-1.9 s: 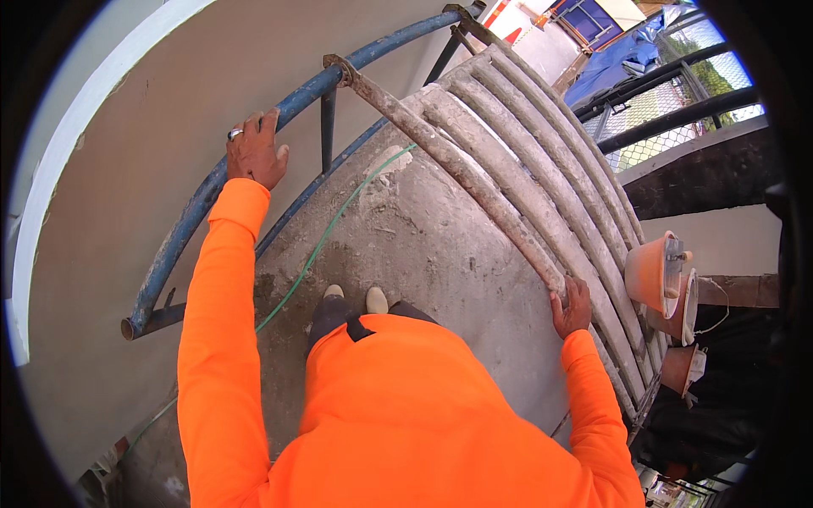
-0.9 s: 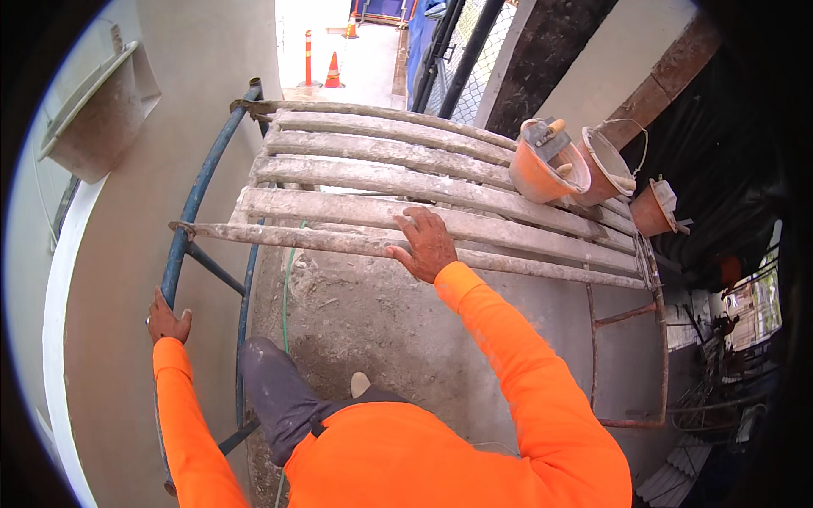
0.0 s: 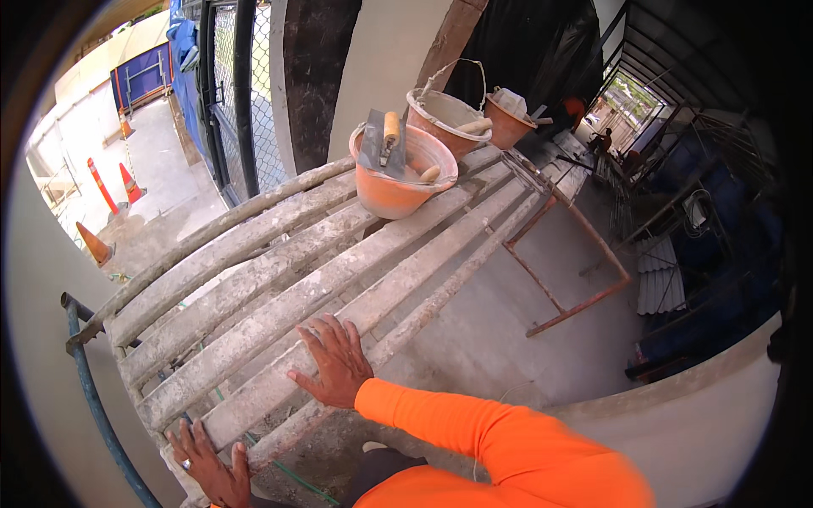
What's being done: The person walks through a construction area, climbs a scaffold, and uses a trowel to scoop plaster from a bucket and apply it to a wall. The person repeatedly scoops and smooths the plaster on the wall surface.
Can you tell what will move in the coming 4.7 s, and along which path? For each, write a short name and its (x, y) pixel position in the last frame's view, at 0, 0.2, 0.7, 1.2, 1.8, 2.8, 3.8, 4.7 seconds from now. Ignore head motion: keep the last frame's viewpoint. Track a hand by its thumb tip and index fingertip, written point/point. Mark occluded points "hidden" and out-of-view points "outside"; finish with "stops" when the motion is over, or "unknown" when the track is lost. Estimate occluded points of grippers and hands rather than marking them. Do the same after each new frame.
left hand: (229, 449)/(188, 426) (251, 446)/(200, 423) (284, 479)/(213, 427) (289, 480)/(222, 436) (289, 467)/(229, 424) (283, 478)/(232, 455) unknown
right hand: (297, 372)/(305, 325) (302, 385)/(305, 340) (303, 393)/(307, 351) (306, 391)/(312, 349) (169, 223)/(227, 121) (279, 198)/(296, 205) (281, 194)/(295, 193) (337, 187)/(370, 169)

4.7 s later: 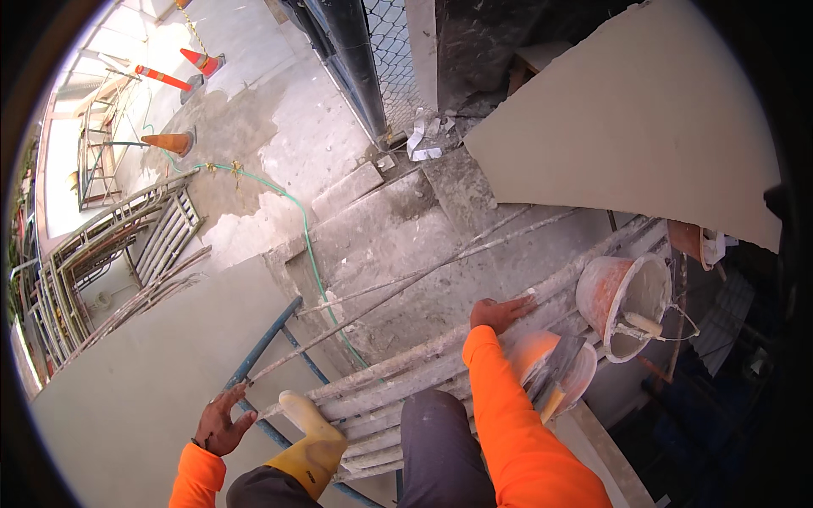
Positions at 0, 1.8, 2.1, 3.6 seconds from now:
right hand: (496, 300)/(535, 296) (490, 311)/(524, 301) (497, 310)/(524, 304) (547, 246)/(550, 237)

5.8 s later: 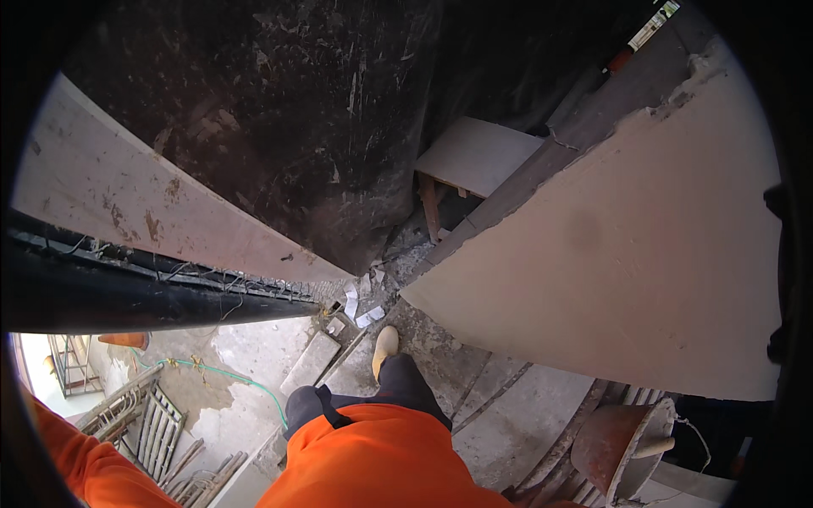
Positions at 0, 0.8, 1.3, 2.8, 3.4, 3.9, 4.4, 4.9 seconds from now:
rectangular steel finishing trowel: outside outside outside (465, 434) (369, 409) (311, 412) (299, 405) (263, 401)
orange plaster bucket with wire handle: (622, 451) (622, 451) (622, 451) (622, 451) (622, 451) (620, 456) (498, 428) (391, 386)
right hand: (510, 486)/(541, 482) (519, 484)/(548, 478) (516, 477)/(544, 475) (454, 469)/(460, 435) (686, 479)/(695, 479) (715, 469)/(708, 474) unknown

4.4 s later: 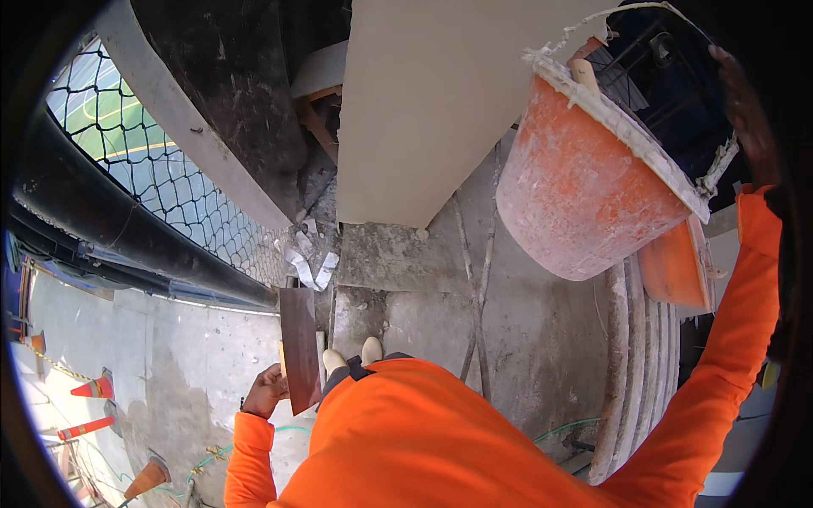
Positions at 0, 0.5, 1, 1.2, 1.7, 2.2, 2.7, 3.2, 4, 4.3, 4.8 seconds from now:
rectangular steel finishing trowel: (299, 349) (263, 392) (255, 409) (260, 369) (277, 311) (282, 319) (320, 270) (278, 311) (288, 306) (287, 311) (290, 315)
orange plaster bucket with wire handle: (524, 188) (381, 253) (401, 259) (410, 266) (411, 271) (416, 277) (393, 297) (365, 309) stops
small wooden-handled scoop trowel: (584, 79) (584, 79) (584, 79) (584, 79) (584, 79) (584, 79) (584, 79) (584, 79) (584, 79) (584, 79) (362, 333)
left hand: (290, 376)/(295, 368) (256, 419)/(259, 411) (245, 439)/(247, 436) (244, 406)/(247, 403) (251, 361)/(257, 355) (260, 370)/(268, 359) (276, 306)/(286, 298) (261, 338)/(271, 328) (264, 331)/(277, 324) (263, 327)/(272, 331) (269, 332)/(276, 331)

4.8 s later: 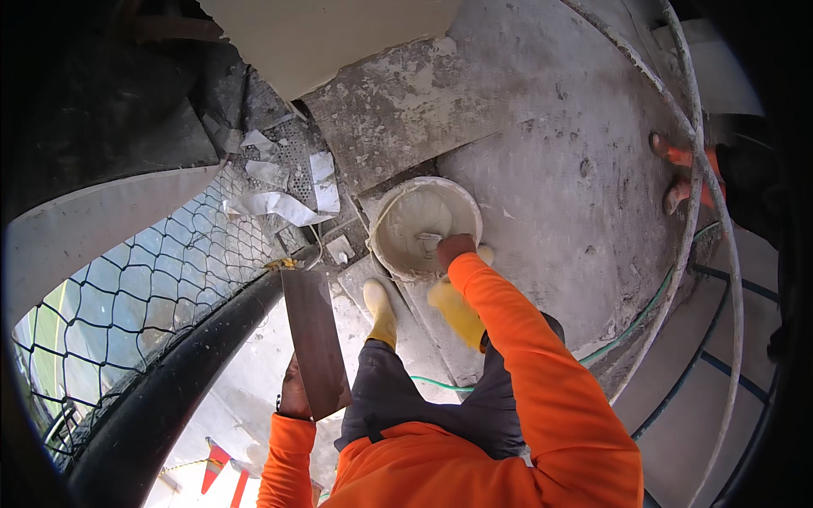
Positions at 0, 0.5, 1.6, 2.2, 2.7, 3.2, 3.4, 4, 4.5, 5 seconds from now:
rectangular steel finishing trowel: (315, 343) (331, 343) (320, 320) hidden hidden hidden hidden (377, 230) (377, 193) (394, 112)
small wooden-handled scoop trowel: (434, 243) (440, 238) (423, 239) (433, 243) (460, 296) (439, 279) (434, 254) (433, 250) stops
left hand: (306, 362)/(315, 350) (318, 359)/(329, 350) (306, 330)/(330, 325) unknown
right hand: (448, 251)/(449, 251) (450, 251)/(454, 250) (426, 262)/(438, 249) (446, 277)/(452, 265) (462, 323)/(476, 304) (432, 297)/(445, 278) (426, 289)/(437, 260) (418, 317)/(423, 290) (456, 286)/(459, 243) (468, 258)/(460, 221)

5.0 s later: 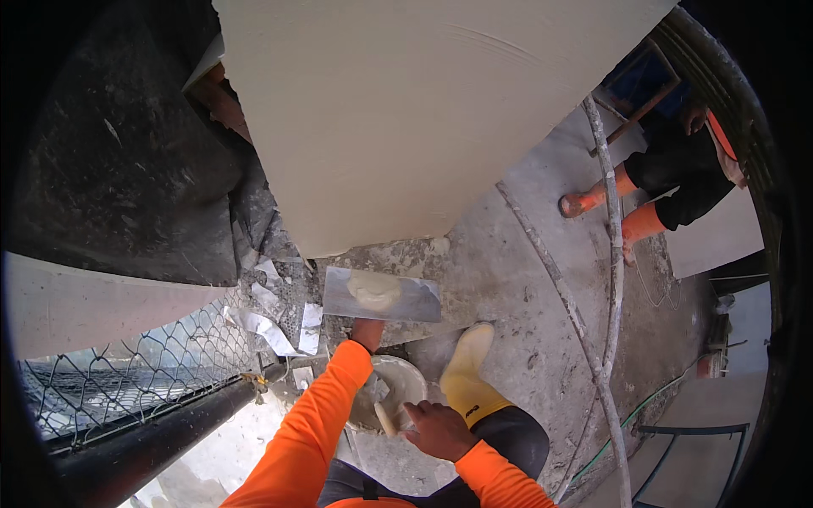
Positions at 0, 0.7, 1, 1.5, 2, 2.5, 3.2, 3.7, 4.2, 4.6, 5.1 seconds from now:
rectangular steel finishing trowel: (382, 296) (410, 252) (418, 236) (435, 180) outside (402, 318) (413, 290) (429, 231) (488, 243) (420, 249) (420, 226)
left hand: (385, 316)/(384, 297) (418, 259)/(403, 251) (428, 243)/(416, 238) (450, 193)/(440, 190) (601, 18)/(575, 7) (406, 333)/(405, 314) (410, 339)/(383, 304) (293, 469)/(274, 454) (300, 452)/(286, 438) stops
right hand: (402, 433)/(404, 405) (428, 427)/(427, 391) (423, 428)/(424, 394) (404, 418)/(408, 386) (404, 394)/(409, 357) (417, 364)/(419, 330) (426, 316)/(415, 296) (438, 259)/(429, 248) (489, 267)/(485, 256) (425, 270)/(418, 261) (432, 252)/(426, 243)

